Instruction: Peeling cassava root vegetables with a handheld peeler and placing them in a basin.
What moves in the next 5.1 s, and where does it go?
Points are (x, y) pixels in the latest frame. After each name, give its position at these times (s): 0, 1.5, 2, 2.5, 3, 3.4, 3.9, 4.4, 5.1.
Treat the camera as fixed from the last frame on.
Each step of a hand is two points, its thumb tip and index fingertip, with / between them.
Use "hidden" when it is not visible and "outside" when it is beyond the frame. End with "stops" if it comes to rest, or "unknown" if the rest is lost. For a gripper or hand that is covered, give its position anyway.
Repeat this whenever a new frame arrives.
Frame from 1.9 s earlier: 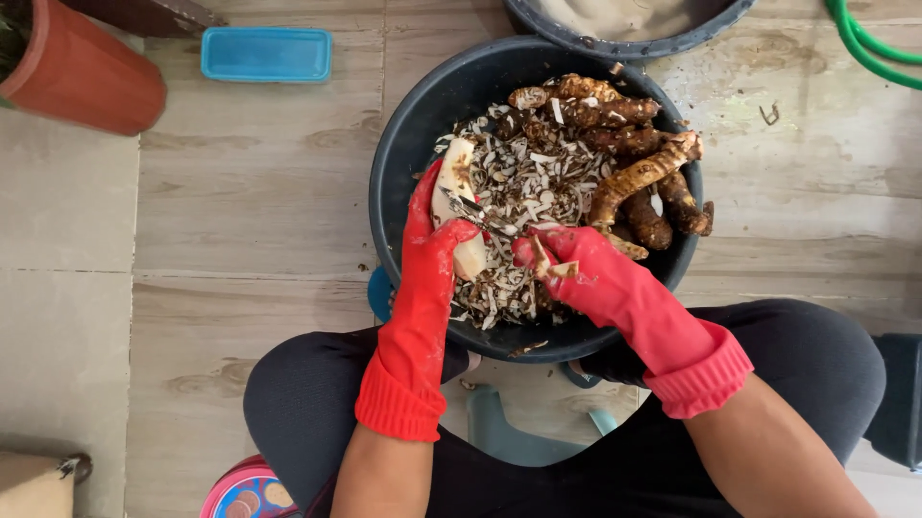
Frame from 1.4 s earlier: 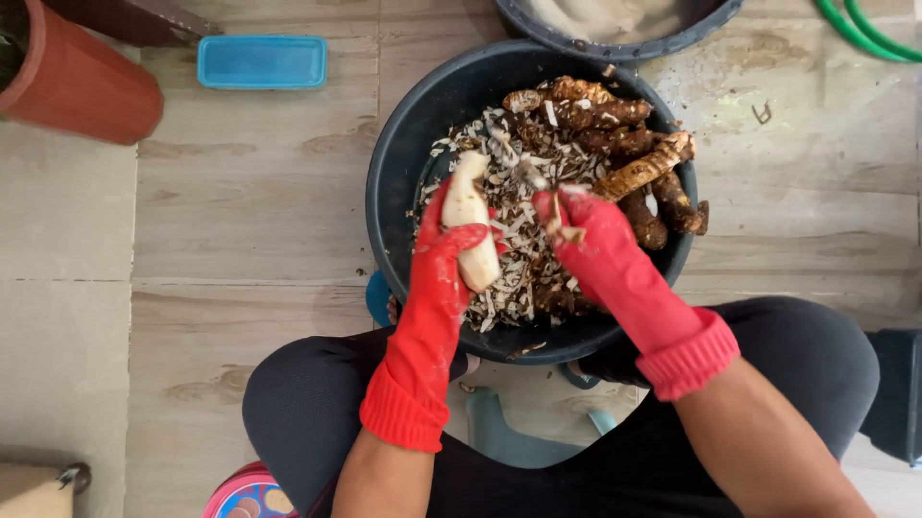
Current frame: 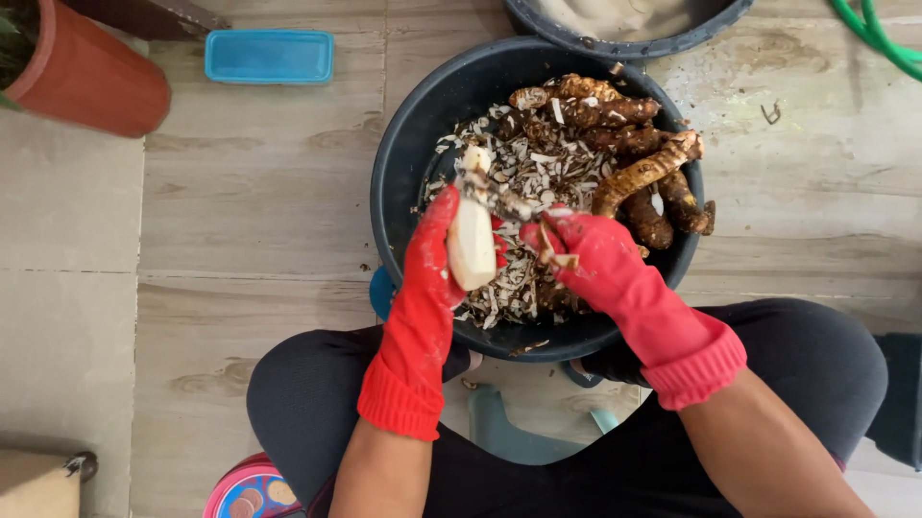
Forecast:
peeled white cassava root: (473, 219) (469, 215) (487, 217) (493, 228) (480, 222) (486, 210) (479, 232) (502, 219) (504, 234)
metal handheld peeler: (511, 206) (515, 212) (534, 173) (525, 167) (504, 191) (512, 181) (507, 185) (520, 178) (537, 170)
left hand: (435, 191)/(472, 204) (437, 189)/(485, 208) (482, 201)/(481, 189) (519, 230)/(489, 190) (457, 198)/(467, 186) (459, 198)/(474, 184) (441, 186)/(453, 181) (449, 193)/(455, 192) (530, 272)/(507, 218)
right hand: (536, 246)/(541, 252) (537, 240)/(552, 264) (546, 230)/(559, 235) (553, 212)/(556, 231) (526, 222)/(529, 232) (533, 220)/(527, 224) (531, 218)/(533, 220) (554, 184)/(541, 212) (551, 193)/(550, 211)

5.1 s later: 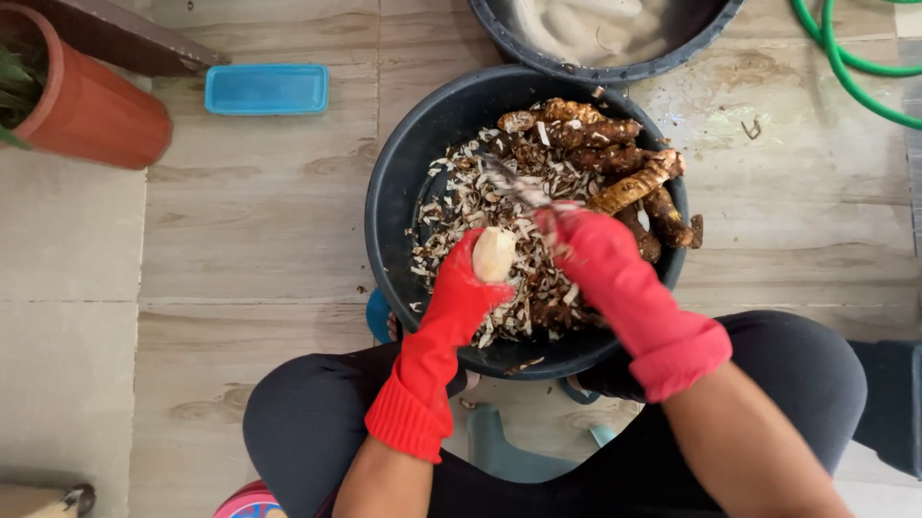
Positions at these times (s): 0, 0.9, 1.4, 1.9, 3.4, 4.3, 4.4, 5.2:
peeled white cassava root: (494, 255) (516, 214) (555, 90) hidden hidden hidden hidden hidden
metal handheld peeler: (524, 191) (585, 248) (585, 263) (586, 278) (589, 193) (506, 244) (510, 232) (511, 201)
thick brown cassava root: (595, 134) (595, 134) (595, 134) (595, 134) (523, 190) (479, 246) (519, 271) (484, 244)
left hand: (521, 291)/(497, 239) (524, 188)/(517, 182) (569, 73)/(542, 69) (529, 139)/(518, 131) (552, 230)/(540, 188) (482, 278)/(478, 239) (514, 292)/(526, 251) (466, 202)/(488, 203)
right hand: (538, 213)/(539, 230) (625, 276)/(620, 279) unknown

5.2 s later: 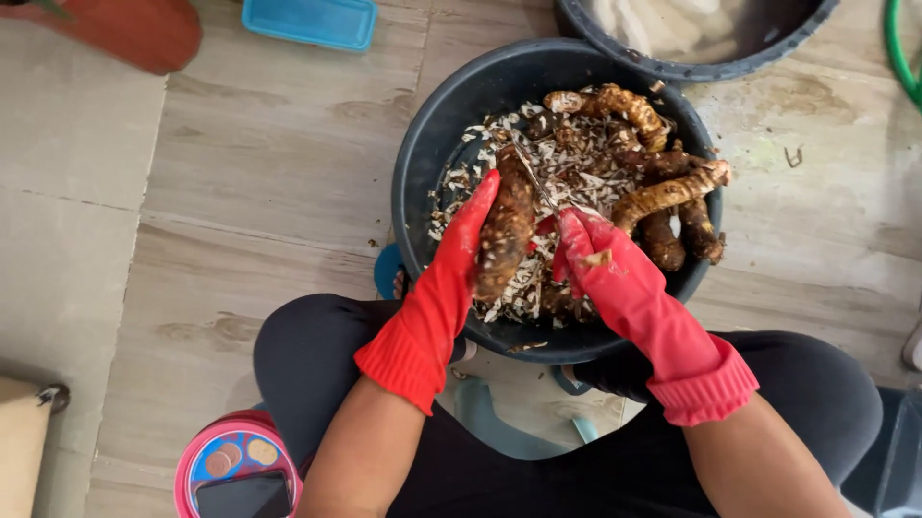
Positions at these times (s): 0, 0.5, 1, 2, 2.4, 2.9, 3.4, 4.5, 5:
metal handheld peeler: (542, 187) (490, 256) (481, 263) (501, 243) (485, 251) (519, 189) (500, 247) (539, 171) (535, 172)
thick brown cassava root: (504, 226) (471, 205) (475, 215) (496, 222) (502, 201) (510, 219) (486, 198) (517, 239) (518, 243)
left hand: (494, 179)/(514, 184) (435, 164)/(493, 173) (445, 177)/(472, 176) (468, 164)/(513, 187) (465, 217)/(480, 211) (474, 181)/(508, 191) (453, 157)/(508, 182) (497, 194)/(528, 212) (507, 201)/(521, 205)
right hand: (562, 220)/(542, 234) (516, 295)/(520, 274) (511, 292)/(514, 276) (536, 274)/(546, 284) (518, 278)/(529, 272) (550, 238)/(558, 228) (535, 274)/(535, 273) (559, 215)/(562, 233) (563, 208)/(565, 211)

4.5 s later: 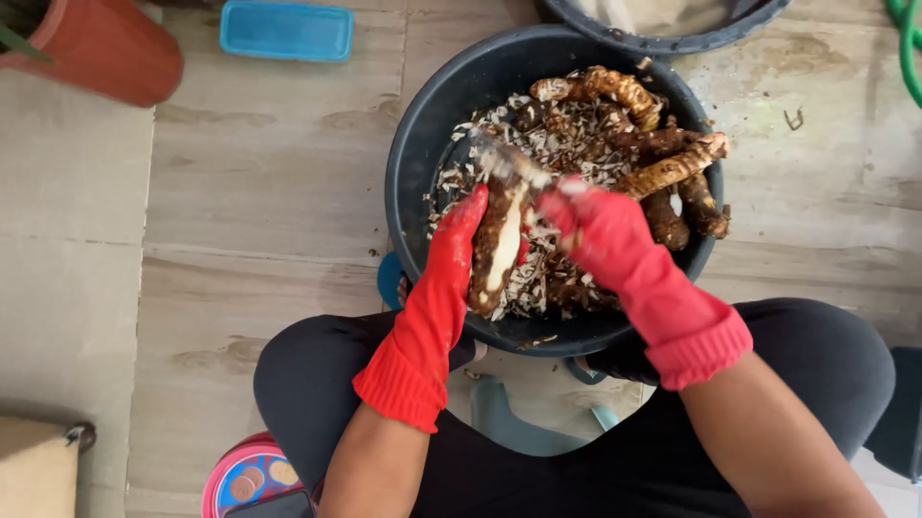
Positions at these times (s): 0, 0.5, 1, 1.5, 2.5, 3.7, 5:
metal handheld peeler: (521, 165) (519, 167) (547, 139) (476, 240) (489, 235) (527, 150) (556, 132)
thick brown cassava root: (500, 240) (498, 244) (488, 218) (476, 214) (466, 203) (506, 233) (512, 219)
left hand: (481, 194)/(514, 209) (492, 200)/(507, 202) (469, 187)/(512, 209) (453, 179)/(504, 194) (418, 174)/(483, 185) (481, 180)/(496, 170) (495, 192)/(502, 162)
right hand: (546, 209)/(551, 226) (550, 201)/(554, 203) (556, 186)/(548, 201) (512, 260)/(511, 239) (522, 258)/(522, 269) (542, 198)/(547, 197) (560, 178)/(557, 176)

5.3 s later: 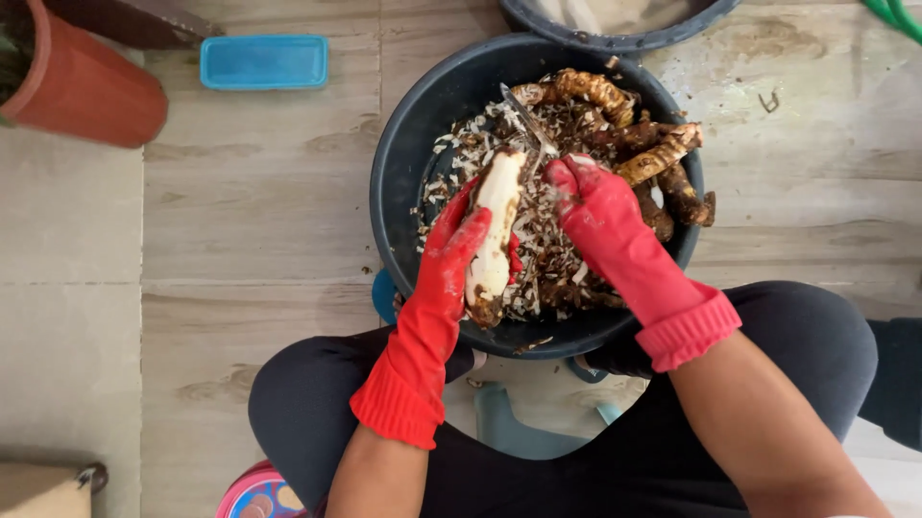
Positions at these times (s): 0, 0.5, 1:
metal handheld peeler: (536, 129) (444, 269) (462, 228)
thick brown cassava root: (494, 235) (447, 212) (478, 211)
left hand: (482, 209)/(483, 174) (449, 221)/(523, 232) (461, 254)/(477, 250)
right hand: (535, 207)/(536, 197) (486, 276)/(490, 271) (499, 255)/(506, 243)

